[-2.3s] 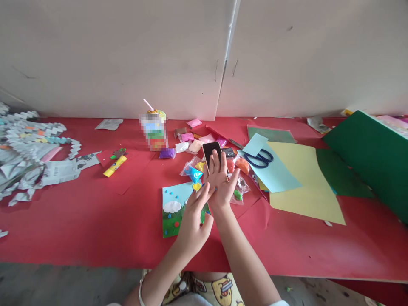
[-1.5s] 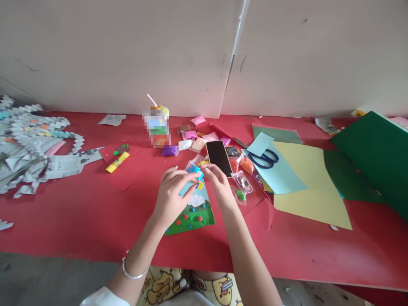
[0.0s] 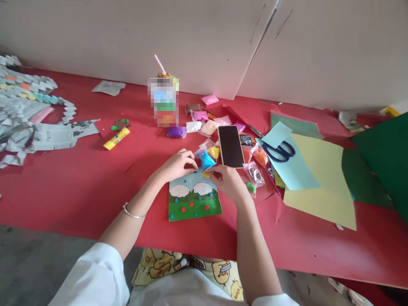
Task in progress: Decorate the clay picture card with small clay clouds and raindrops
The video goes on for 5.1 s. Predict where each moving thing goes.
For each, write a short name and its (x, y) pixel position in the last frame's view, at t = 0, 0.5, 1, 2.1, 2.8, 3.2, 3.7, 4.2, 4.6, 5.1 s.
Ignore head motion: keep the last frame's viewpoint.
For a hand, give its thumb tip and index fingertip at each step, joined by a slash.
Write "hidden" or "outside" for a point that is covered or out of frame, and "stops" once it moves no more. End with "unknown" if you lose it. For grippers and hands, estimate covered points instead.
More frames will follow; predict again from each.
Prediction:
small plastic bag of blue clay: (206, 159) (206, 159) (206, 159) (200, 160) (202, 154) (199, 154) (195, 154) (199, 155) (197, 157) (195, 156)
tiny blue clay piece: hidden hidden hidden hidden (176, 148) (182, 153) (184, 155) hidden hidden hidden
left hand: (196, 170)/(198, 172) (190, 166)/(194, 166) (186, 164)/(192, 163) (190, 162)/(192, 160) (175, 146)/(176, 143) (182, 151)/(183, 150) (183, 153)/(184, 151) (189, 159)/(190, 152) (187, 159)/(188, 155) (183, 155)/(185, 155)
right hand: (212, 175)/(203, 174) (206, 181)/(197, 168) (207, 182)/(198, 170) (202, 163)/(200, 154) (205, 161)/(202, 147) (202, 160)/(199, 149) (198, 160)/(197, 152) (199, 159)/(200, 152) (200, 160)/(197, 152) (198, 160)/(196, 153)

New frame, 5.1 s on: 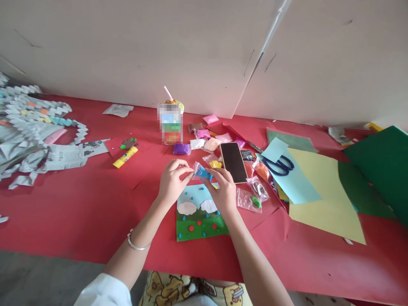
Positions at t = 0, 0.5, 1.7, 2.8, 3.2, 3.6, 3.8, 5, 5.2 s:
small plastic bag of blue clay: (203, 173) (207, 172) (214, 173) stops
tiny blue clay piece: hidden (189, 167) hidden (226, 185) hidden hidden hidden (213, 186) (212, 189)
left hand: (192, 171)/(194, 171) (190, 165)/(190, 164) (229, 209)/(240, 196) (209, 177)/(218, 169) (230, 201)/(236, 188) (233, 209)/(232, 193) (230, 205)/(232, 189) (207, 187)/(210, 188) (207, 187)/(213, 187)
right hand: (207, 176)/(204, 170) (209, 176)/(207, 165) (253, 170)/(231, 153) (241, 167)/(226, 156) (247, 168)/(231, 154) (247, 170)/(228, 156) (251, 172)/(232, 156) (216, 185)/(212, 189) (212, 189)/(209, 189)

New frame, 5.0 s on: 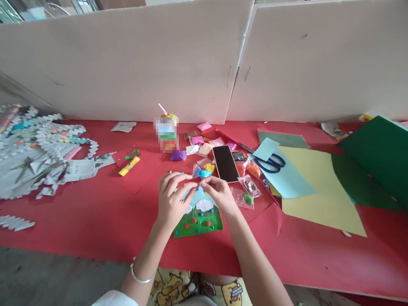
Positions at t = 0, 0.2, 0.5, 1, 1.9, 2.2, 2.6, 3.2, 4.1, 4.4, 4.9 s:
tiny blue clay piece: (199, 184) (198, 186) (198, 186) (199, 188) (203, 195) (204, 193) (202, 192) (205, 196) (199, 193) (202, 196) (203, 197)
left hand: (194, 185)/(197, 186) (194, 185)/(198, 185) (194, 186)/(197, 184) (194, 189)/(197, 187) (202, 195)/(205, 196) (201, 193)/(206, 190) (200, 191)/(203, 189) (204, 196)/(205, 195) (199, 192)/(201, 191) (199, 195)/(203, 194) (201, 197)/(206, 195)
right hand: (200, 182)/(200, 187) (197, 186)/(198, 188) (199, 186)/(198, 188) (199, 187)/(198, 193) (212, 200)/(209, 201) (214, 200)/(210, 201) (211, 201)/(208, 201) (212, 200)/(207, 198) (215, 201)/(207, 194) (213, 202)/(204, 198) (213, 202)/(205, 199)

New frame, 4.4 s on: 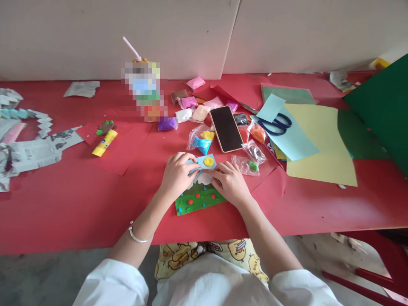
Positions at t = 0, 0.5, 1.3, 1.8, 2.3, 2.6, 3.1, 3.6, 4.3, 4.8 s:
small plastic bag of blue clay: (201, 144) (201, 144) (201, 144) (201, 144) (196, 144) (190, 144) (217, 140) (225, 146) stops
left hand: (197, 169)/(202, 167) (199, 171)/(204, 168) (202, 169)/(203, 168) (200, 170)/(200, 170) (195, 164)/(196, 158) (175, 150)/(179, 146) (194, 162)/(198, 158) (202, 168)/(204, 170) (203, 171)/(203, 172) (204, 173)/(205, 174)
right hand: (214, 175)/(203, 171) (214, 175)/(204, 172) (215, 173)/(205, 169) (212, 174)/(202, 170) (200, 151)/(200, 136) (192, 148)/(189, 141) (216, 145)/(216, 137) (226, 151)/(227, 144) stops

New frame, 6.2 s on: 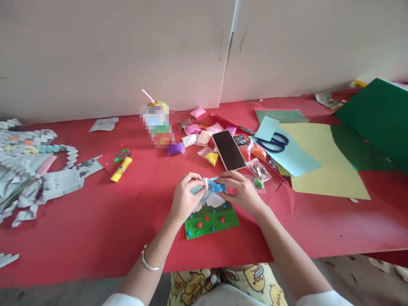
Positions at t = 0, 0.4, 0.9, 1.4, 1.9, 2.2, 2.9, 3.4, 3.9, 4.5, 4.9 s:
small plastic bag of blue clay: (215, 186) (215, 185) (217, 183) (205, 161) (203, 164) (203, 164) (203, 164) (203, 164) (206, 164) (213, 164) (215, 163)
tiny blue clay piece: hidden hidden (202, 183) (193, 174) hidden hidden hidden (238, 172) (228, 178) stops
left hand: (205, 186)/(206, 188) (203, 185)/(206, 186) (198, 181)/(201, 181) (191, 176)/(193, 173) (234, 199)/(230, 177) (255, 216)/(248, 182) (246, 192)/(252, 169) (190, 158)/(195, 154) (195, 160)/(197, 157) (205, 160)/(199, 158) (206, 163)/(199, 159)
right hand: (217, 191)/(214, 183) (218, 189)/(213, 183) (219, 188)/(216, 180) (206, 165)/(201, 155) (242, 149)/(225, 131) (263, 150)/(244, 129) (261, 147)/(234, 136) (247, 153)/(235, 145) (231, 157)/(214, 152) stops

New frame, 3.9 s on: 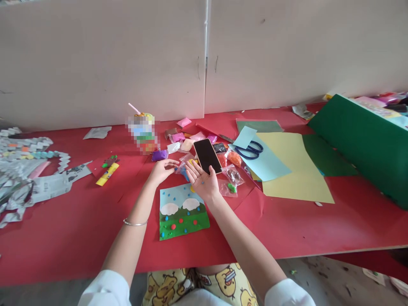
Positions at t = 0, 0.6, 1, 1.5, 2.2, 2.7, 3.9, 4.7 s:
left hand: (176, 168)/(179, 164) (184, 168)/(180, 165) (184, 170)/(180, 166) (179, 160)/(176, 158) (202, 184)/(206, 182) (229, 221)/(232, 197) (248, 237)/(231, 200) (207, 182)/(210, 178)
right hand: (208, 165)/(192, 160) (207, 165)/(192, 161) (207, 165)/(192, 161) (207, 164)/(194, 159) (216, 163)/(199, 155) (222, 166)/(210, 157) (219, 168)/(208, 160) (222, 164)/(204, 155)

